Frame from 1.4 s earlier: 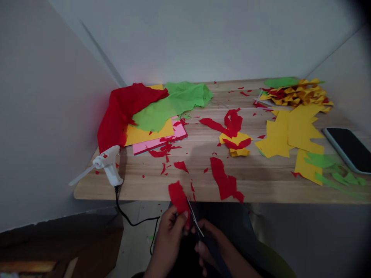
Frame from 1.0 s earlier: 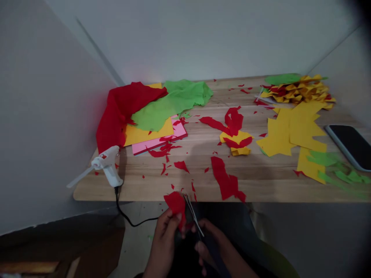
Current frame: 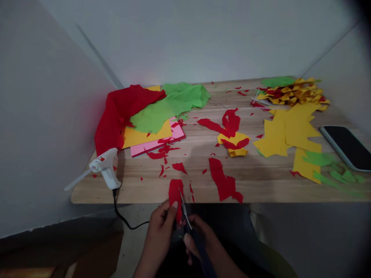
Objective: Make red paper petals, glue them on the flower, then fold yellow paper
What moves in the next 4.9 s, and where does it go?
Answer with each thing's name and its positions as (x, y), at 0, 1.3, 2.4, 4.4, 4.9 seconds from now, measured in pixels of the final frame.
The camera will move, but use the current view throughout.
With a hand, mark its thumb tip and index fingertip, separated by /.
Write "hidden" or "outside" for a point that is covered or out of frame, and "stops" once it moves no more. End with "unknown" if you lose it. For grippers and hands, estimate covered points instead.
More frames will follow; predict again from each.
black-handled scissors: (190, 228) (190, 216) (268, 139) (283, 147) (283, 147)
small red paper petal: (176, 195) (168, 203) (235, 139) (254, 127) (251, 127)
left hand: (180, 201)/(180, 221) (172, 210)/(170, 227) (241, 139)/(234, 140) unknown
right hand: (182, 237)/(181, 229) (185, 223)/(182, 219) (266, 142)/(267, 141) (255, 125)/(255, 119) (255, 125)/(254, 121)

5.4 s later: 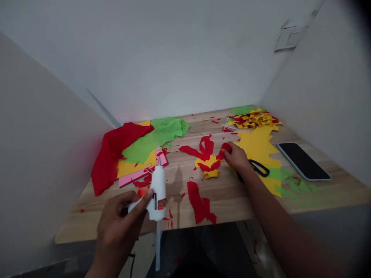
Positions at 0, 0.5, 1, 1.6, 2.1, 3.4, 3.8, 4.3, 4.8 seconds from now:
white hot glue gun: (138, 182) (184, 167) (168, 155) (179, 156) hidden (224, 163) (223, 162) stops
right hand: (224, 150)/(224, 147) (223, 150)/(222, 148) (223, 151)/(222, 149) (223, 151)/(222, 149) (221, 148)/(220, 144) (218, 167)/(223, 182) (217, 168)/(221, 180) (216, 166)/(224, 185) (218, 166)/(225, 183)

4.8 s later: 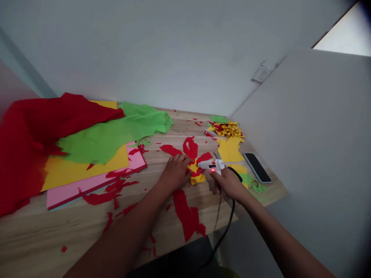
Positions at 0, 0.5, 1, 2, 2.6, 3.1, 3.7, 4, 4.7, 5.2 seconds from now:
white hot glue gun: (213, 166) (213, 165) (211, 167) (225, 159) (163, 164) (98, 192) outside outside outside outside
left hand: (190, 172)/(193, 163) (190, 171)/(192, 161) (190, 171)/(192, 160) (191, 160)/(191, 156) (166, 201)/(161, 179) unknown
right hand: (208, 172)/(217, 191) (209, 170)/(218, 188) (207, 172)/(217, 191) (216, 167)/(214, 174) (175, 199)/(178, 162) (191, 181)/(182, 169) (207, 156)/(208, 154) (209, 154)/(207, 153) (207, 152)/(208, 154) (205, 156)/(204, 158)

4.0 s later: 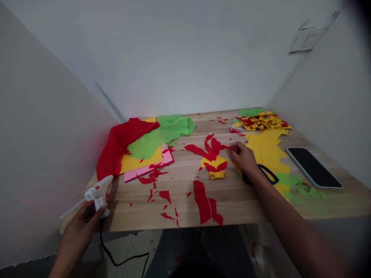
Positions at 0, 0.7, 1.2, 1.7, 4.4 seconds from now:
small red paper petal: (227, 148) (220, 150) (218, 157) (221, 153) (223, 153)
white hot glue gun: (99, 193) (102, 189) (102, 189) (102, 189) (213, 174)
left hand: (105, 203)/(102, 202) (207, 161)/(208, 155) (210, 165)/(211, 153) (212, 166)/(214, 158) (197, 200)/(199, 176)
right hand: (229, 149)/(229, 148) (223, 148)/(227, 150) (221, 152)/(222, 153) (223, 151)/(222, 151) unknown

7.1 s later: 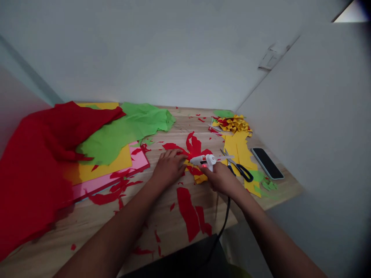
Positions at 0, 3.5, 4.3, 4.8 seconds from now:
white hot glue gun: (205, 162) (128, 211) (270, 198) (225, 172)
large red crepe paper sheet: (38, 162) (38, 162) (80, 167) (87, 115)
left hand: (184, 165)/(187, 158) outside (77, 172)/(72, 171) (91, 115)/(76, 105)
right hand: (199, 167)/(208, 181) (123, 215)/(123, 232) (269, 200)/(253, 202) (217, 175)/(220, 194)

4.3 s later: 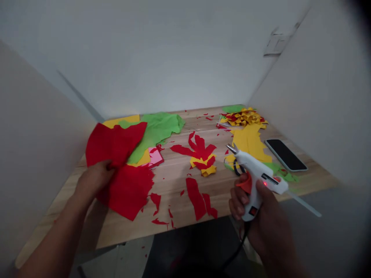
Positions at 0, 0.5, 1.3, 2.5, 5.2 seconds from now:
black-handled scissors: (237, 166) (237, 166) (237, 166) (237, 166) (242, 160)
white hot glue gun: (257, 178) (225, 163) (213, 159) (225, 158) (70, 215)
large red crepe paper sheet: (118, 164) (119, 127) (108, 139) stops
left hand: (117, 166)/(113, 166) (121, 126)/(113, 121) (192, 161)/(192, 157) (190, 161)/(191, 157) (168, 198)/(164, 190)
right hand: (255, 180)/(243, 183) (217, 165)/(222, 182) (205, 162)/(213, 170) (215, 160)/(221, 171) (242, 165)/(248, 157)

